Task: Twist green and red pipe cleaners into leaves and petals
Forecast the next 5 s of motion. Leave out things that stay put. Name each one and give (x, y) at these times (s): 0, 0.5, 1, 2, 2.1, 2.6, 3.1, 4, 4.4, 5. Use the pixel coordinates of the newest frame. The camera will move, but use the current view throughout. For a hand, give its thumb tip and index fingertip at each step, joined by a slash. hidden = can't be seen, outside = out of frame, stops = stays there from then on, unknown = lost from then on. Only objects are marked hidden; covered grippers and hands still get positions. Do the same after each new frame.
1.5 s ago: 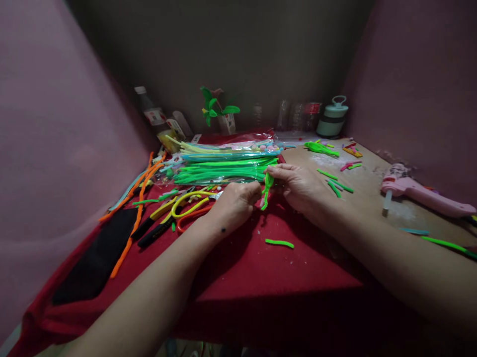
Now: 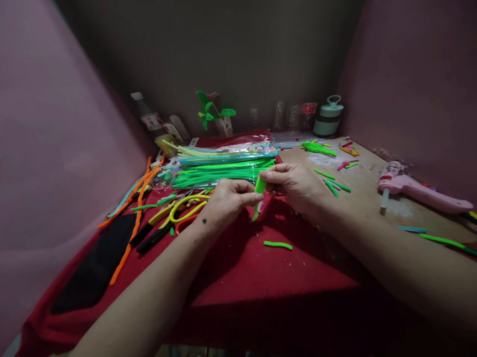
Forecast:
green pipe cleaner leaf: (259, 188) (257, 189) (259, 192) (259, 186) (258, 178) (257, 175) (260, 177) (269, 166) (269, 167) (262, 171)
left hand: (265, 197)/(256, 205) (263, 200)/(253, 205) (264, 201)/(251, 206) (261, 196)/(257, 203) (258, 194)/(257, 200) (257, 190)/(254, 192) (248, 185)/(249, 191) (252, 174)/(248, 183) (265, 189)/(261, 195) (255, 182)/(248, 177)
right hand: (258, 174)/(267, 182) (260, 174)/(260, 179) (260, 173)/(261, 178) (256, 174)/(264, 184) (253, 178)/(262, 190) (253, 181)/(260, 190) (254, 185)/(265, 195) (260, 173)/(272, 184) (261, 172)/(270, 183) (256, 178)/(268, 189)

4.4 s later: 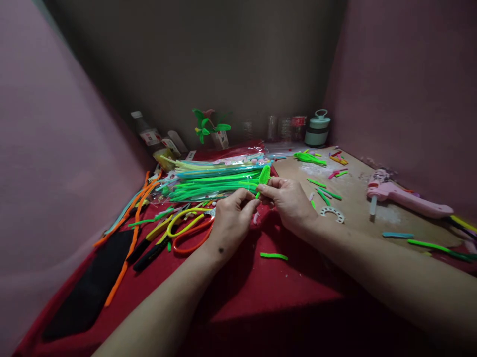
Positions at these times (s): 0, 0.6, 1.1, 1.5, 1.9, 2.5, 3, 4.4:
green pipe cleaner leaf: (263, 179) (256, 184) (246, 192) (243, 193) (243, 193) (245, 193) (243, 191) (248, 200)
left hand: (260, 201)/(257, 207) (250, 195)/(244, 190) (246, 194)/(241, 197) (248, 197)/(246, 202) (251, 198)/(249, 204) (248, 198)/(247, 205) (250, 194)/(248, 201) (247, 191)/(246, 195)
right hand: (256, 185)/(264, 195) (251, 191)/(263, 201) (247, 204)/(256, 211) (246, 203)/(251, 210) (252, 202)/(253, 209) (253, 201)/(255, 208) (251, 202)/(252, 203) (244, 208)/(258, 212)

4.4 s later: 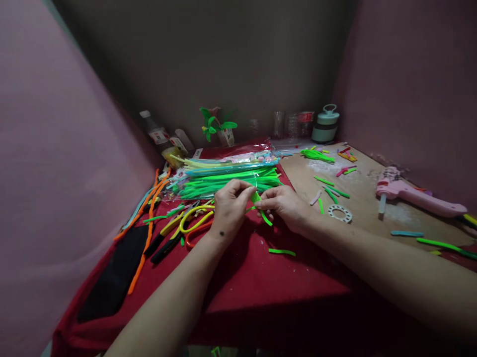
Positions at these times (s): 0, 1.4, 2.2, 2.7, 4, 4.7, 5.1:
green pipe cleaner leaf: (256, 198) (258, 192) (267, 184) (274, 179) (262, 186) (257, 198) (272, 177)
left hand: (255, 189)/(254, 193) (260, 190)/(255, 196) (254, 191)/(251, 196) (276, 202)/(276, 213) (255, 186)/(252, 189) (257, 190)/(255, 193) (262, 194)/(258, 196)
right hand: (253, 206)/(267, 210) (253, 198)/(265, 202) (258, 187)/(273, 195) (265, 183)/(272, 190) (257, 193)/(268, 202) (255, 205)/(265, 212) (266, 182)/(275, 190)

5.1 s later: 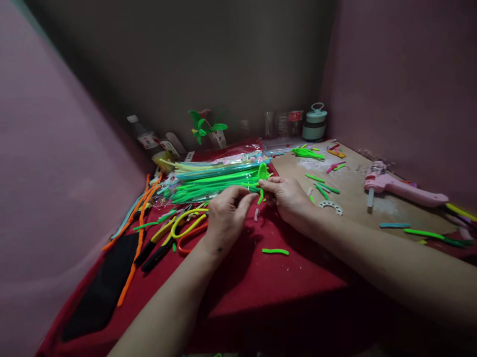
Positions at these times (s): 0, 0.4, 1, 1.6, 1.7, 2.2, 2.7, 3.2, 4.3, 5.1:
green pipe cleaner leaf: (262, 177) (263, 178) (266, 172) (269, 173) (269, 171) (272, 168) (269, 170) (268, 175) (256, 185) (253, 191)
red and yellow handled scissors: (192, 224) (192, 224) (192, 224) (209, 220) (207, 224) (216, 201) (233, 205) (230, 212) (220, 225) (200, 228)
left hand: (253, 194)/(249, 197) (262, 198)/(261, 211) (251, 193)/(250, 204) (200, 228)/(198, 225) (196, 233)/(191, 228) (206, 222)/(210, 202) (225, 222)/(229, 204) (216, 216)/(221, 217) (217, 235)/(222, 220) (254, 187)/(251, 192)
right hand: (257, 182)/(266, 189) (256, 183)/(265, 191) (260, 178)/(267, 182) (263, 180)/(269, 181) (264, 178)/(270, 180) (265, 174)/(271, 175) (263, 181)/(270, 178) (258, 188)/(270, 186) (251, 195)/(261, 195) (248, 201)/(255, 206)

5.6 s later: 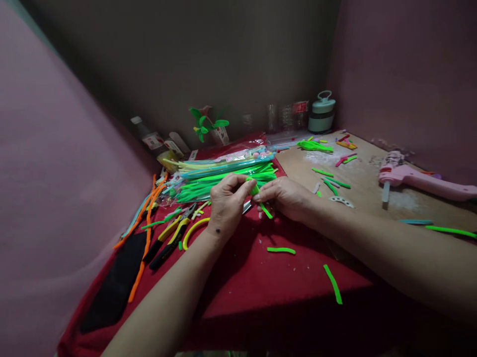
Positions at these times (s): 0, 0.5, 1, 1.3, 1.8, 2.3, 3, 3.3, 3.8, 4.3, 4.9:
green pipe cleaner leaf: (255, 191) (253, 189) (254, 180) (283, 144) (299, 144) (312, 144) (309, 143) stops
left hand: (254, 183)/(251, 189) (250, 178)/(247, 187) (239, 176)/(243, 184) (246, 187)/(248, 195) (246, 190)/(247, 196) (247, 190)/(248, 196) (245, 192)/(246, 196) (242, 193)/(243, 198) (237, 194)/(236, 182) (238, 197)/(238, 183) (246, 195)/(239, 179)
right hand: (252, 200)/(258, 205) (251, 196)/(256, 201) (256, 187)/(261, 191) (285, 152)/(288, 156) unknown

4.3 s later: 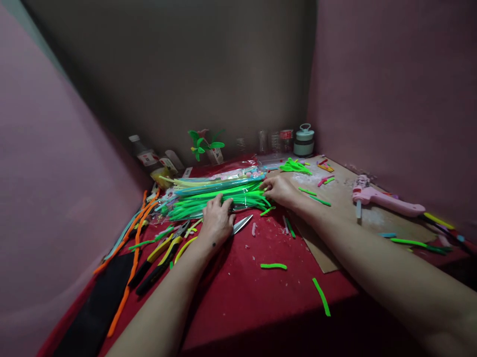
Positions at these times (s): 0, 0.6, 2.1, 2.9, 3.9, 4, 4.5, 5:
long green pipe cleaner: hidden (258, 190) (197, 182) (225, 201) (239, 214) (240, 215) (242, 216) (234, 211)
left hand: (232, 214)/(232, 201) (240, 213)/(234, 197) (202, 182)/(209, 184) (209, 189)/(211, 189) (230, 195)/(232, 195) (231, 196)/(235, 198) (227, 192)/(229, 191) (220, 197)/(224, 197)
right hand: (264, 194)/(258, 190) (266, 189)/(262, 188) (250, 185)/(250, 186) (253, 181)/(249, 182) (232, 209)/(237, 221) (233, 207)/(234, 221) (233, 212)/(238, 223) (233, 214)/(244, 225)

